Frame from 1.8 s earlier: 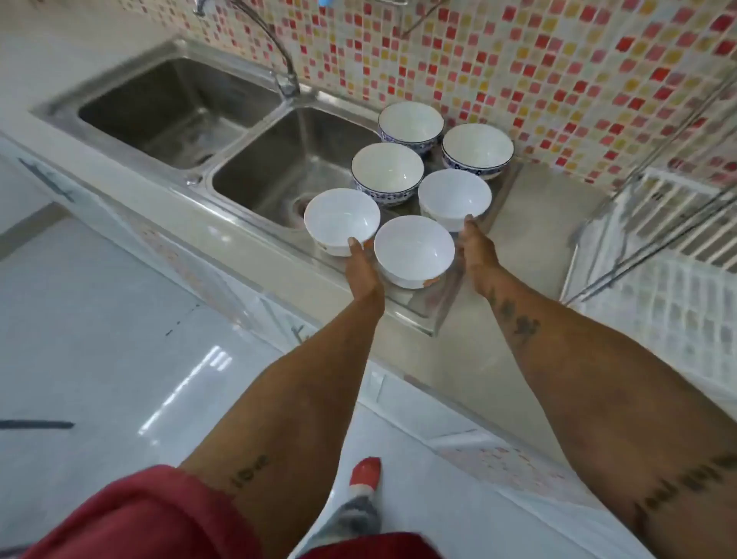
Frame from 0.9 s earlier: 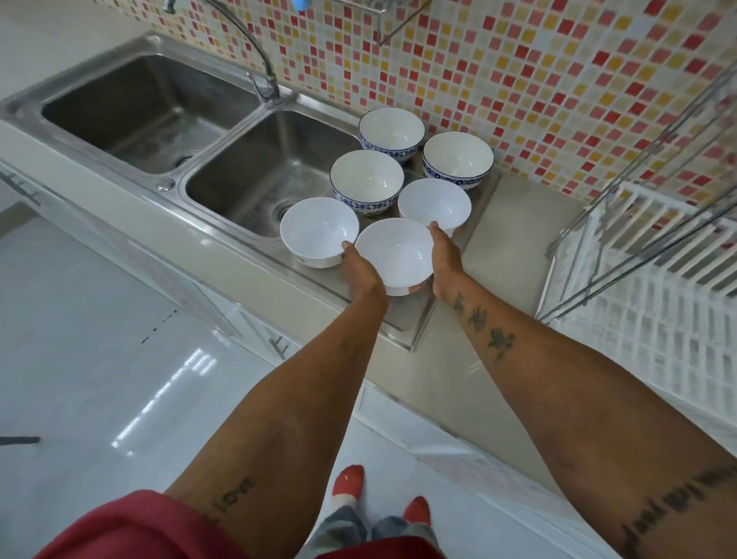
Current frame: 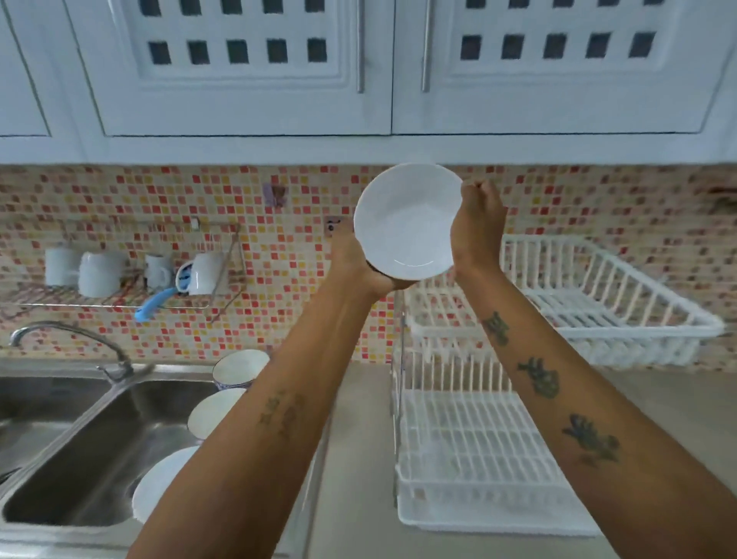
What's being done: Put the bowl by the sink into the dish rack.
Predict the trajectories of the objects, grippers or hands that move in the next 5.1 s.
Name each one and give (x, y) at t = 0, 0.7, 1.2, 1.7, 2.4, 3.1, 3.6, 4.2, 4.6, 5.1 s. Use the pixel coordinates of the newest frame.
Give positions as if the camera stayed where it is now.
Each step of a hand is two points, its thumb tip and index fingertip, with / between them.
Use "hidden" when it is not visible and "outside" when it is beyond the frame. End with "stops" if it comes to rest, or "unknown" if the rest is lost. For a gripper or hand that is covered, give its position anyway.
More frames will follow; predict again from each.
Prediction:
white bowl with cartoon print: (409, 221) (576, 241) (587, 300) (589, 302) hidden hidden hidden hidden hidden (565, 308)
white bowl with cartoon print: (160, 482) (160, 482) (160, 482) (160, 482) (160, 482) (160, 482) (189, 486) (176, 421) (255, 256) (507, 203)
left hand: (382, 211)/(405, 204) (602, 218)/(553, 222) (588, 323)/(568, 278) (588, 304)/(567, 256) (171, 323)/(183, 335) (117, 472)/(131, 496) (138, 488)/(158, 486) (121, 421)/(139, 419) (198, 252)/(217, 250) (459, 184)/(494, 196)
right hand: (467, 193)/(462, 202) (618, 205)/(585, 244) (589, 278)/(600, 293) (567, 256)/(578, 247) (202, 301)/(213, 320) (204, 448)/(223, 439) (202, 453)/(208, 456) (204, 375)/(205, 388) (300, 231)/(284, 241) (559, 177)/(556, 188)

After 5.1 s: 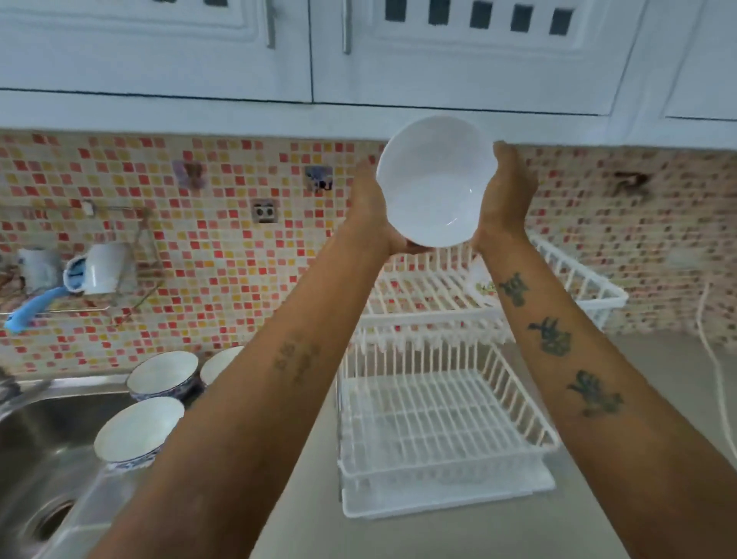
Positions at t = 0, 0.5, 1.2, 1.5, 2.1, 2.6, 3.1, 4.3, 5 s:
white bowl with cartoon print: (438, 181) (525, 211) (526, 273) (516, 280) stops
white bowl with cartoon print: (218, 420) (218, 420) (218, 420) (218, 420) (218, 420) (218, 420) (223, 421) (283, 198) (534, 206)
left hand: (388, 161)/(425, 174) (537, 211)/(496, 202) (523, 296)/(507, 259) (496, 207)/(483, 208) (126, 305)/(134, 314) (165, 428)/(181, 434) (186, 427)/(189, 437) (260, 201)/(300, 199) (544, 213)/(508, 191)
right hand: (487, 155)/(484, 166) (583, 189)/(544, 212) (529, 247)/(522, 241) (515, 204)/(504, 225) (182, 259)/(186, 278) (242, 371)/(243, 391) (246, 399)/(245, 398) (333, 157)/(309, 161) (575, 172)/(537, 197)

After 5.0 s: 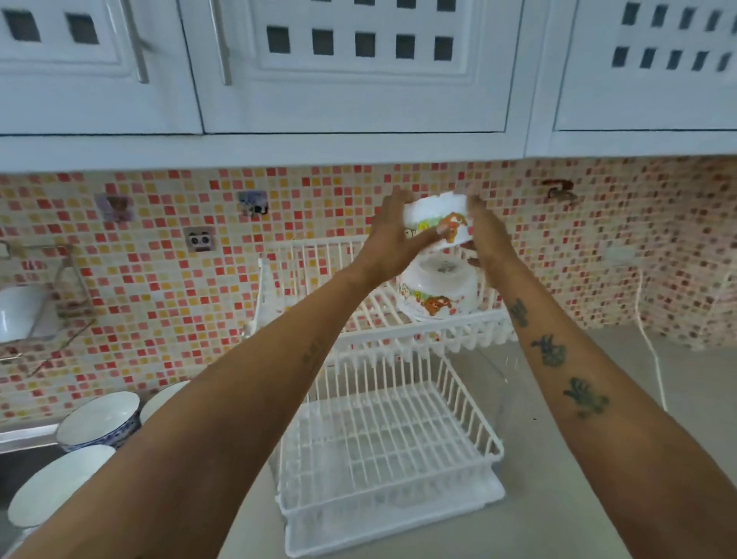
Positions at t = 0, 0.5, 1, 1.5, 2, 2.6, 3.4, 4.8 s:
white bowl with cartoon print: (438, 221) (445, 259) (439, 275) (437, 280) stops
blue floral patterned bowl: (55, 486) (55, 486) (55, 486) (55, 486) (55, 486) (55, 486) (55, 486) (75, 433)
left hand: (447, 228)/(416, 208) (450, 278)/(425, 237) (418, 251)/(408, 272) (418, 250)/(405, 259) (421, 250)/(404, 263) (389, 236)/(384, 263) outside (6, 418)/(32, 418)
right hand: (469, 187)/(445, 212) (472, 245)/(462, 258) (453, 247)/(465, 250) (457, 253)/(464, 250) (460, 250)/(453, 249) (417, 219)/(410, 225) (50, 407)/(54, 417) (125, 394)/(128, 398)

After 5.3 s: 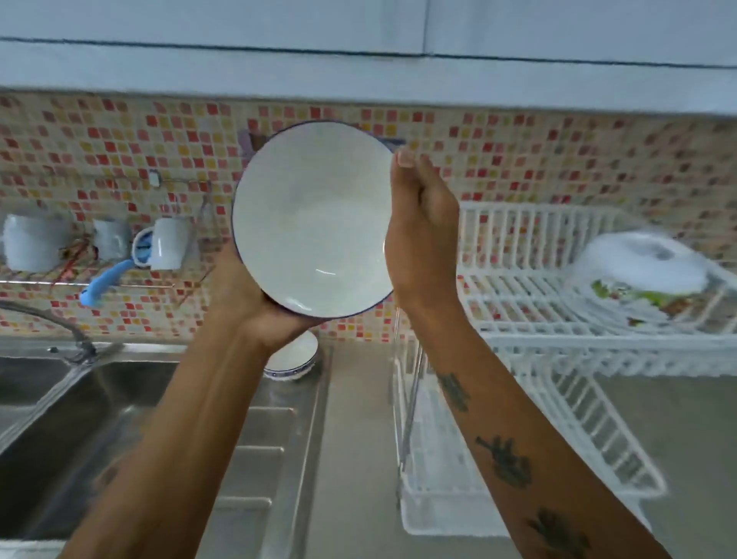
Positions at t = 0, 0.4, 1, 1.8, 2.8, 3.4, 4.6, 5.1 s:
blue floral patterned bowl: (317, 219) (524, 179) (538, 250) (525, 292) (517, 312) stops
blue-banded patterned bowl: (291, 356) (291, 356) (291, 356) (291, 356) (291, 356) (291, 356) (276, 304) (332, 235)
right hand: (402, 159)/(371, 180) (649, 126)/(597, 117) (568, 202)/(542, 233) (524, 261)/(524, 254) (301, 313)/(293, 319) (324, 330)/(327, 336) (314, 287)/(312, 278) (398, 202)/(378, 167)

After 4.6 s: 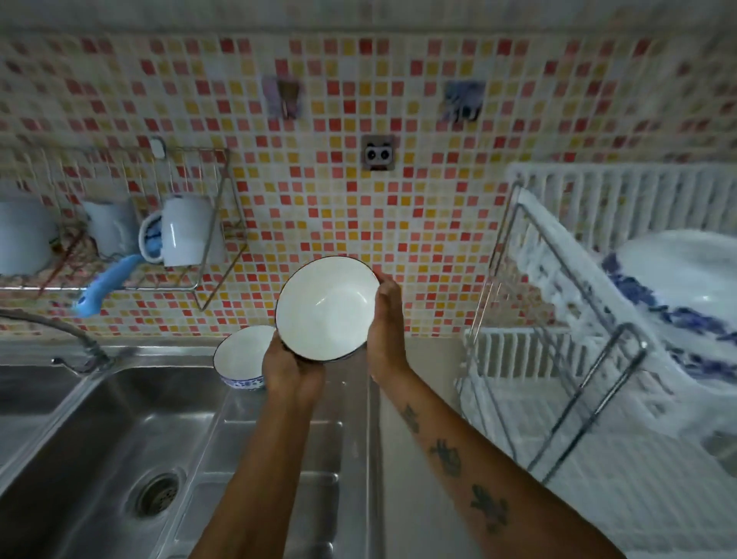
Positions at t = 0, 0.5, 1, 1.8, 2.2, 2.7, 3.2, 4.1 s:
blue-banded patterned bowl: (328, 308) outside outside outside outside outside outside outside
right hand: (381, 285)/(371, 272) outside/(691, 61) outside outside outside/(709, 237) outside/(698, 246) (650, 111)/(566, 143) (286, 321)/(289, 328)

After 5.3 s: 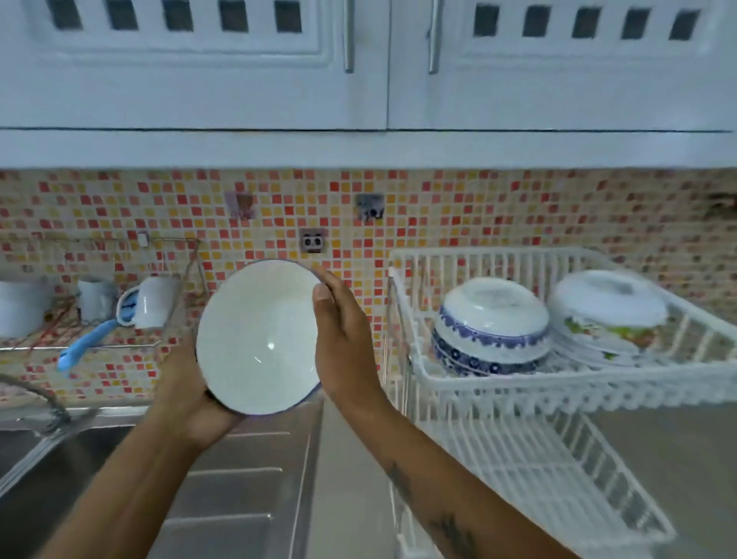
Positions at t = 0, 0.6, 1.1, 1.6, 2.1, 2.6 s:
blue patterned bowl: (263, 337) (541, 227) (544, 281) (520, 303) (514, 310) (505, 307)
left hand: (226, 304)/(258, 289) (471, 171)/(501, 207) (561, 313)/(506, 252) (542, 341)/(488, 278) (542, 311)/(463, 265) (479, 276)/(454, 277)
right hand: (316, 285)/(305, 265) (644, 176)/(552, 177) (563, 235)/(525, 280) (533, 266)/(507, 280) (531, 285)/(516, 288) (531, 279)/(513, 293)

